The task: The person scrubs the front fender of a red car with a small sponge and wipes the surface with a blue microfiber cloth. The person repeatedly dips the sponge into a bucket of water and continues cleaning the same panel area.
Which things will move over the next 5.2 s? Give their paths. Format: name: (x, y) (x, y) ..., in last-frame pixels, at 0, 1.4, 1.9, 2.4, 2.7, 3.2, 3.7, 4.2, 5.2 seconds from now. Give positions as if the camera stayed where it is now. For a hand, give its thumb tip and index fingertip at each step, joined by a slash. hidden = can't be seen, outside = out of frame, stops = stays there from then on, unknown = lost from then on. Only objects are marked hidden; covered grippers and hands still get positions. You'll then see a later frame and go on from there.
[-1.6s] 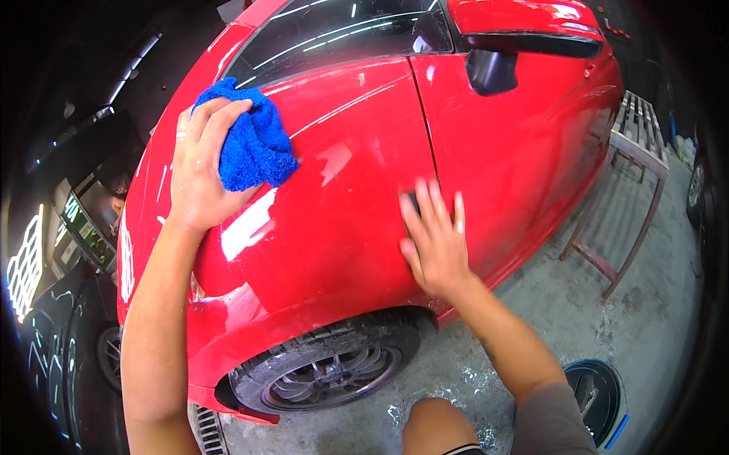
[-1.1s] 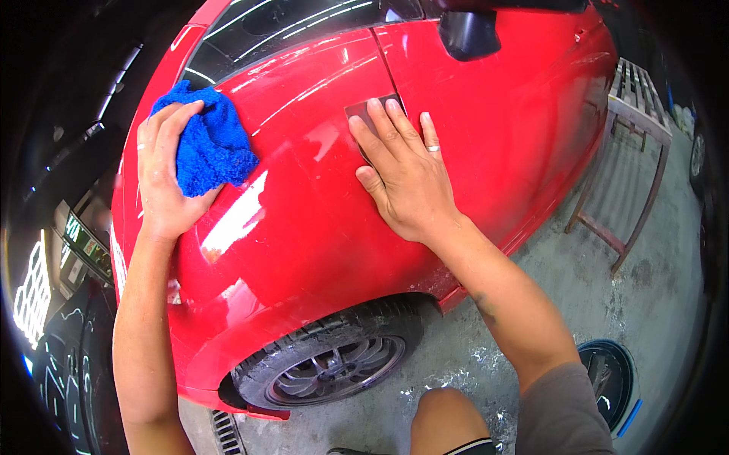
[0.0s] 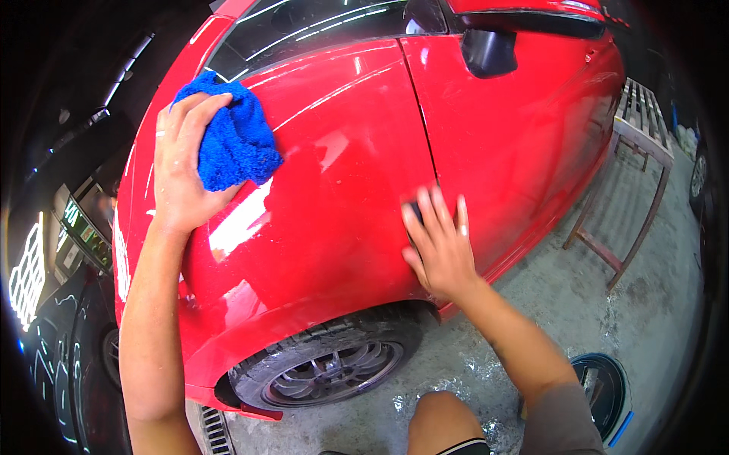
blue microfiber cloth: (232, 134) (221, 136) (229, 132) (230, 132) (229, 130) (243, 130) (233, 132) (236, 124) (436, 211)
small black sanding sponge: (416, 215) (397, 160) (421, 210) (390, 124) (408, 136) (399, 69) (382, 52) (382, 51) (615, 370)
left hand: (235, 165)/(227, 98) (228, 166)/(224, 99) (235, 167)/(226, 97) (243, 170)/(234, 96) (239, 170)/(227, 99) (250, 170)/(238, 98) (245, 170)/(235, 98) (249, 165)/(233, 94) (438, 244)/(439, 233)
right hand: (402, 249)/(402, 205) (393, 201)/(394, 152) (399, 239)/(400, 191) (390, 160)/(389, 111) (390, 171)/(393, 120) (394, 113)/(397, 70) (386, 90)/(386, 52) (373, 95)/(355, 53) (610, 374)/(611, 368)

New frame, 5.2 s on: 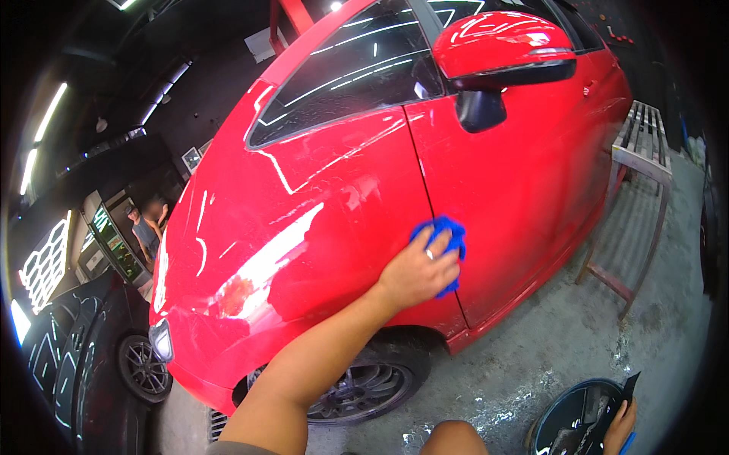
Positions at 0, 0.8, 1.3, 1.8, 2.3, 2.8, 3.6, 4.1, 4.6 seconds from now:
blue microfiber cloth: (443, 248) (567, 438) outside (565, 338) (368, 114) (261, 164) (260, 165) (251, 166) (257, 163)
small black sanding sponge: (624, 398) (596, 429) (599, 427) (606, 414) (607, 416) (627, 413) (413, 221) (405, 219) (422, 252)
left hand: (444, 276)/(446, 267) outside/(577, 447) outside (556, 319)/(572, 297) (365, 133)/(365, 97) (265, 195)/(259, 152) (254, 190)/(252, 149) (252, 192)/(245, 149) (260, 191)/(249, 148)
right hand: (619, 403)/(622, 397) (611, 419)/(620, 404) (610, 422)/(617, 412) (607, 418)/(613, 409) (607, 419)/(613, 410) (626, 410)/(632, 402) (404, 241)/(422, 199) (401, 249)/(420, 205) (412, 264)/(426, 225)

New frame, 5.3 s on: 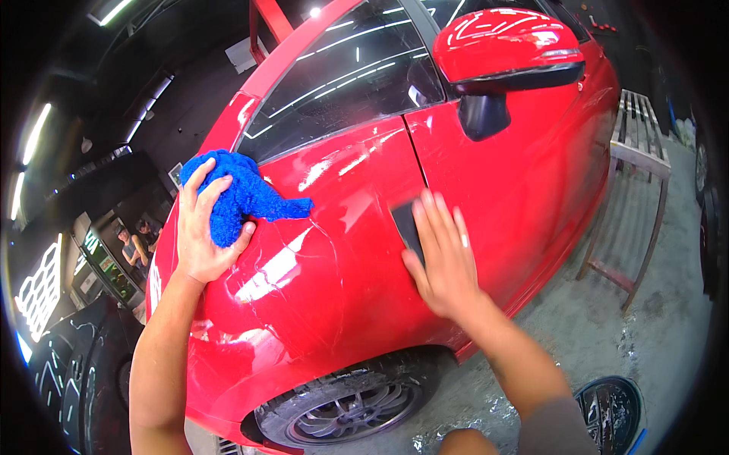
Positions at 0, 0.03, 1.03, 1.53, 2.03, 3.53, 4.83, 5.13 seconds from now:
blue microfiber cloth: (237, 193) (239, 192) (255, 191) (251, 194) (251, 191) (319, 162) (319, 163) (313, 166)
small black sanding sponge: (408, 227) (419, 250) (403, 171) (381, 149) (390, 177) (452, 278) (436, 299) (414, 327)
left hand: (248, 222)/(233, 176) (248, 222)/(233, 176) (254, 224)/(239, 177) (253, 226)/(240, 178) (280, 236)/(255, 181) (326, 181)/(316, 138) (318, 178)/(308, 136) (316, 180)/(308, 138)
right hand: (403, 244)/(419, 193) (411, 267)/(428, 218) (398, 197)/(414, 149) (386, 185)/(395, 140) (395, 204)/(400, 162) (421, 315)/(453, 287) (413, 322)/(447, 294) (399, 342)/(429, 309)

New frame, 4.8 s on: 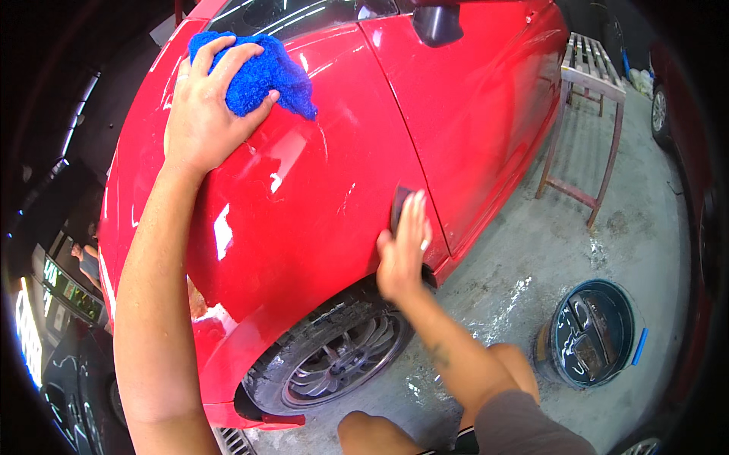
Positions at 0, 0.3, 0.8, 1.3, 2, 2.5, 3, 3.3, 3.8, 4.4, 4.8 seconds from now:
small black sanding sponge: (401, 208) (384, 242) (407, 208) (385, 168) (411, 215) (383, 228) (391, 230) (412, 200) (389, 238) (410, 213) (405, 204)
right hand: (382, 237)/(411, 202) (372, 262)/(396, 220) (410, 236)/(411, 191) (387, 202)/(394, 151) (401, 228)/(404, 184) (371, 249)/(397, 210) (376, 262)/(402, 227) (390, 236)/(417, 204) (379, 251)/(403, 213) (411, 233)/(412, 191) (404, 222)/(405, 178)

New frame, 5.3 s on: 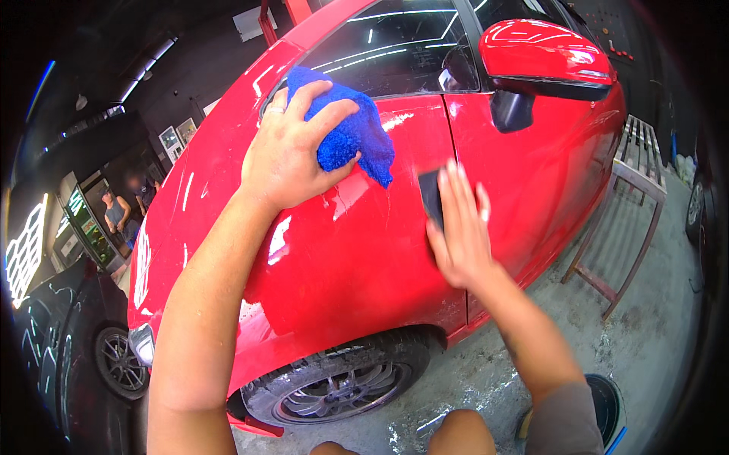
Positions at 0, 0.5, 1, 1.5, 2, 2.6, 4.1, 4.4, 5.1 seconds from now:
blue microfiber cloth: (349, 127) (362, 125) (430, 124) (488, 324) (562, 430) (558, 426) (287, 151) (271, 158) (274, 158)
small black sanding sponge: (432, 197) (432, 116) (470, 348) (585, 431) (579, 425) (581, 422) (552, 334) (443, 274) (438, 290)
left hand: (347, 154)/(355, 107) (357, 155)/(365, 108) (423, 148)/(441, 110) (483, 342)/(492, 336) (550, 442)/(564, 429) (549, 438)/(554, 427) (283, 194)/(304, 144) (267, 193)/(282, 143) (270, 196)/(286, 144)
right hand: (435, 212)/(448, 167) (435, 155)/(446, 113) (483, 357)/(481, 337) (589, 428)/(590, 424) (586, 425)/(588, 419) (591, 420)/(599, 414) (565, 332)/(558, 315) (423, 297)/(452, 267) (425, 306)/(448, 275)

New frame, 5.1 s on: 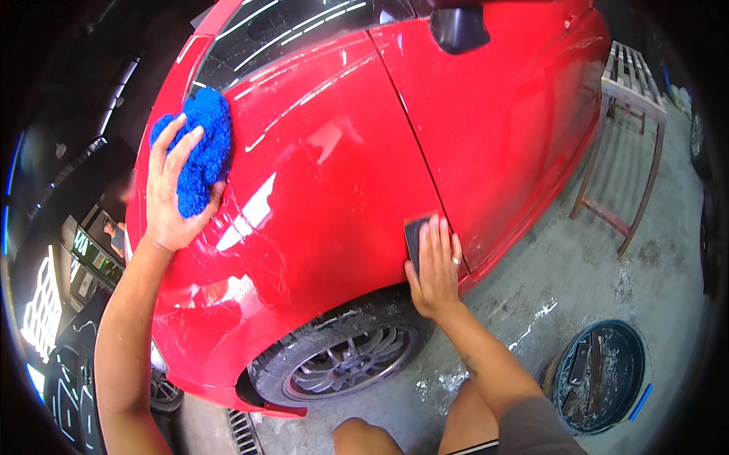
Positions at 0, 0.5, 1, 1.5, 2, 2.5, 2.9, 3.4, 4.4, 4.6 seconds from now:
blue microfiber cloth: (199, 148) (206, 148) (214, 144) (200, 152) (201, 151) (207, 148) (202, 148) (202, 149) stops
small black sanding sponge: (417, 241) (403, 177) (366, 72) (358, 108) (384, 152) (371, 110) (430, 236) (620, 361) (631, 357) (583, 313)
left hand: (210, 184)/(202, 132) (214, 189)/(205, 131) (230, 190)/(217, 131) (220, 197)/(208, 135) (222, 196)/(207, 134) (225, 191)/(213, 131) (224, 188)/(210, 130) (227, 190)/(205, 131) (205, 167)/(194, 123) (207, 163)/(191, 123)
right hand: (406, 261)/(425, 223) (403, 198)/(409, 148) (375, 110)/(382, 64) (371, 135)/(373, 88) (383, 168)/(387, 116) (375, 129)/(380, 81) (432, 257)/(438, 216) (622, 360)/(626, 352) (635, 361)/(639, 348) (582, 314)/(585, 303)

